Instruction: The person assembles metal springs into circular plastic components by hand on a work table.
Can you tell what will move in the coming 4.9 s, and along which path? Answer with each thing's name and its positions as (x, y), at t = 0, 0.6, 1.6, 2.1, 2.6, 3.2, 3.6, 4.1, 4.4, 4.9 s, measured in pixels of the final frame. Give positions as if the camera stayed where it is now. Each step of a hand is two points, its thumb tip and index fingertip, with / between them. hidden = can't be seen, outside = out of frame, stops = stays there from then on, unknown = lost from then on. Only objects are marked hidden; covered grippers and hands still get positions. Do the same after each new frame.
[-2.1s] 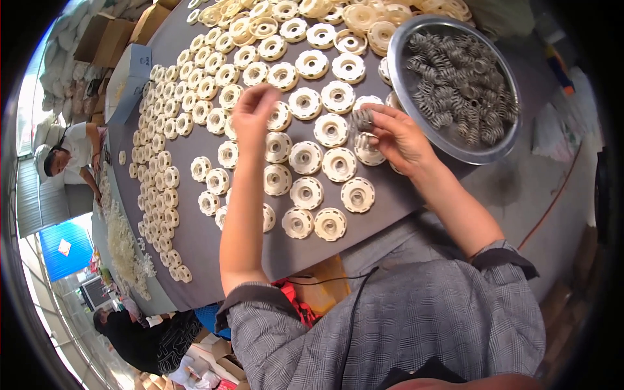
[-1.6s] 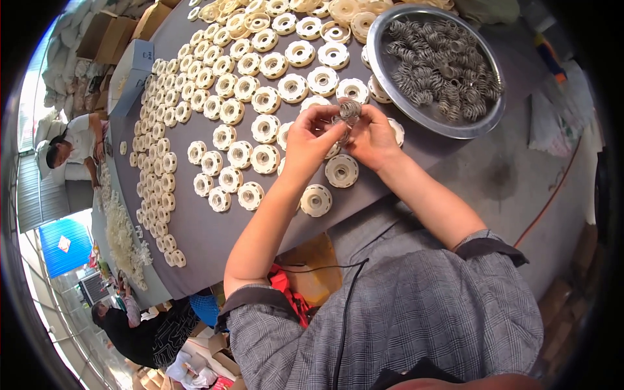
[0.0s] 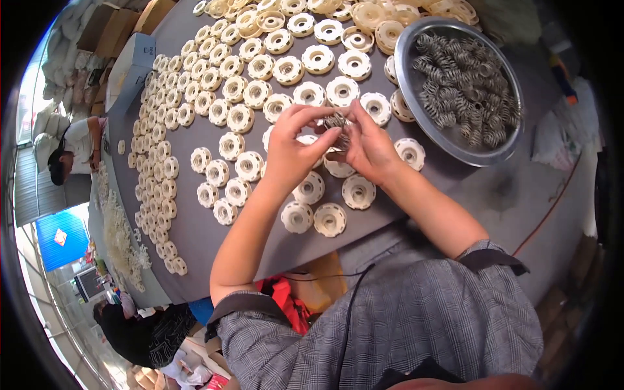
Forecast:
tangled bunch of metal springs: (337, 129) (335, 146) (374, 125) (385, 120) (361, 106) (370, 126) (395, 113) (391, 102) (345, 111) (349, 163)
metal coil spring: hidden hidden (275, 144) (183, 100) hidden hidden hidden hidden hidden hidden
metal coil spring: hidden hidden hidden hidden hidden (232, 84) (194, 76) (189, 78) hidden hidden
left hand: (336, 136)/(330, 112) (320, 156)/(313, 139) (260, 134)/(273, 140) (189, 96)/(187, 96) (224, 91)/(217, 82) (244, 89)/(235, 69) (202, 71)/(198, 72) (198, 74)/(195, 75) (312, 116)/(303, 85) (300, 157)/(308, 146)
right hand: (347, 103)/(331, 113) (352, 121)/(336, 126) (353, 134)/(357, 114) (369, 127)/(372, 105) (349, 116)/(349, 98) (361, 111)/(358, 102) (396, 91)/(387, 89) (401, 83)/(386, 81) (358, 107)/(345, 101) (343, 166)/(343, 147)

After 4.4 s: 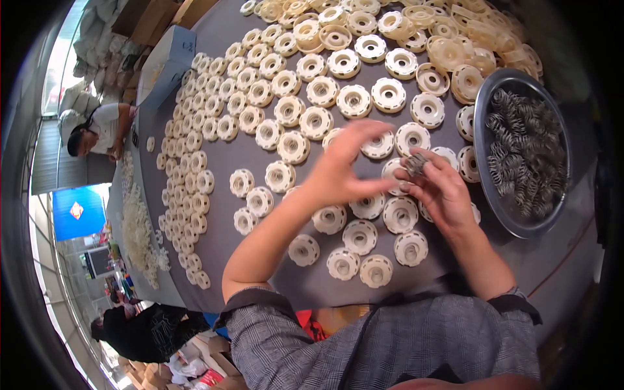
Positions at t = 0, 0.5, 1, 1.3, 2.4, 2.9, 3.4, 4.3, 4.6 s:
tangled bunch of metal springs: (416, 165) (413, 227) (450, 206) (444, 188) (409, 178) (415, 192) (400, 221) (301, 144) (280, 129)
metal coil spring: hidden (371, 213) (294, 129) (307, 122) hidden hidden hidden hidden hidden
left hand: (382, 166)/(378, 128) (365, 215)/(374, 200) (299, 135)/(295, 119) (306, 132)/(303, 111) (400, 185)/(401, 166) (412, 199)/(408, 171) (393, 232)/(396, 214) (306, 159)/(297, 142) (280, 142)/(269, 124)
right hand: (432, 165)/(417, 152) (406, 228)/(411, 209) (449, 210)/(448, 189) (446, 193)/(444, 174) (419, 177)/(417, 184) (422, 180)/(414, 188) (410, 214)/(408, 212) (307, 138)/(311, 147) (288, 129)/(294, 134)

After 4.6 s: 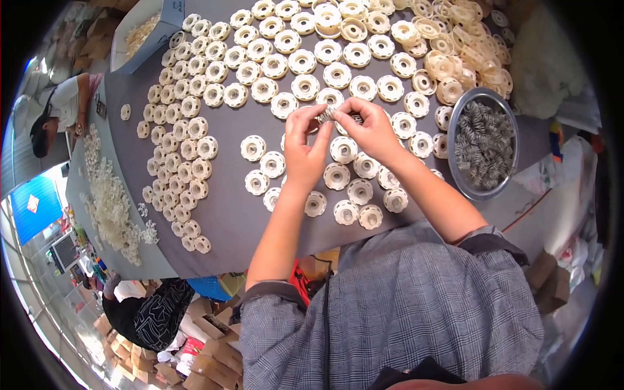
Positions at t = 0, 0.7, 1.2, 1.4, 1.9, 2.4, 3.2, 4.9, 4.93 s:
tangled bunch of metal springs: (330, 115) (324, 127) (328, 133) (335, 136) (329, 121) (328, 123) (325, 131) stops
left hand: (329, 126)/(322, 110) (325, 135)/(319, 113) (330, 145)/(326, 118) (328, 144)/(324, 122) (322, 133)/(316, 116) (323, 123)/(323, 113) (306, 121)/(320, 121) (307, 122)/(318, 126) (308, 122)/(319, 127)
right hand: (336, 116)/(337, 120) (325, 130)/(328, 132) (333, 123)/(333, 134) (333, 122)/(337, 132) (335, 114)/(333, 122) (333, 126)/(336, 126) (333, 124)/(339, 123) stops

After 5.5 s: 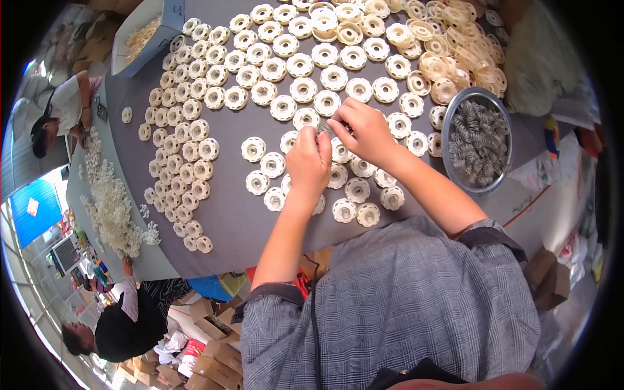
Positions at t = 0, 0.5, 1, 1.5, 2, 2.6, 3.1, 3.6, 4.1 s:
tangled bunch of metal springs: (328, 128) (359, 97) (364, 89) (373, 102) (334, 65) (357, 81) (336, 69) (378, 48) (373, 76)
metal coil spring: hidden (316, 112) (314, 95) (238, 45) hidden hidden hidden hidden hidden
metal coil spring: hidden hidden hidden hidden (320, 68) (261, 35) hidden hidden hidden
metal coil spring: hidden hidden hidden hidden hidden hidden hidden (305, 57) (225, 31)
left hand: (325, 132)/(319, 138) (317, 116)/(320, 114) (329, 92)/(322, 81) (245, 45)/(235, 41) (330, 72)/(328, 60) (269, 34)/(265, 29) (338, 76)/(340, 62) (302, 56)/(312, 61) (234, 30)/(229, 24)
right hand: (333, 123)/(341, 122) (357, 89)/(354, 96) (363, 75)/(358, 81) (372, 90)/(369, 97) (338, 58)/(334, 68) (362, 80)/(352, 71) (346, 66)/(340, 71) (377, 46)/(371, 43) (380, 72)/(374, 68)

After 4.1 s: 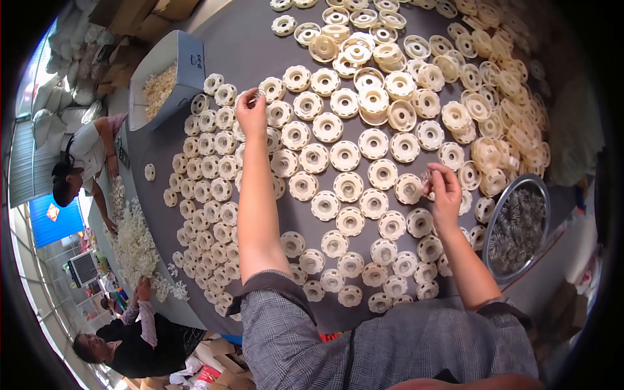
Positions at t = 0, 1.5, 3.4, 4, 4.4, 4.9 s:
small clump of metal springs: hidden hidden (442, 232) (425, 200) (436, 199) (439, 176)
left hand: (265, 96)/(259, 87) (296, 79)/(290, 75) (438, 237)/(437, 226) (422, 207)/(420, 192) (347, 117)/(339, 108) (374, 127)/(371, 112)
right hand: (435, 173)/(429, 167) (518, 235)/(520, 228) (451, 238)/(444, 233) (435, 196)/(426, 194) (436, 194)/(431, 191) (450, 172)/(442, 167)

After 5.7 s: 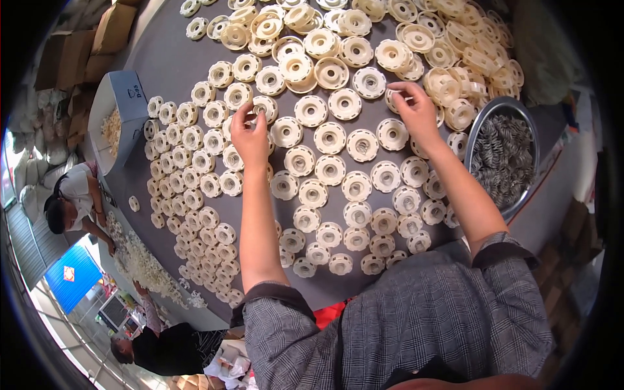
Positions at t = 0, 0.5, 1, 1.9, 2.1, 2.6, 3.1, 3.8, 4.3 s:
metal coil spring: (257, 110) (268, 122) (279, 169) (369, 207) (366, 209) (354, 216) (352, 215) hidden hidden
metal coil spring: (398, 95) (369, 83) stops
cluster of metal springs: hidden hidden hidden hidden hidden hidden (476, 179) (469, 170) (396, 143)
left hand: (262, 113)/(255, 106) (275, 125)/(271, 118) (287, 162)/(285, 157) (374, 209)/(377, 203) (371, 211)/(374, 205) (362, 216)/(364, 211) (361, 214)/(363, 210) (470, 181)/(470, 154) (352, 142)/(367, 153)
right hand: (392, 96)/(388, 88) (373, 91)/(373, 84) (495, 156)/(501, 147) (509, 163)/(512, 153) (495, 166)/(493, 152) (496, 177)/(499, 166) (475, 185)/(476, 174) (484, 167)/(472, 156) (404, 135)/(394, 131)

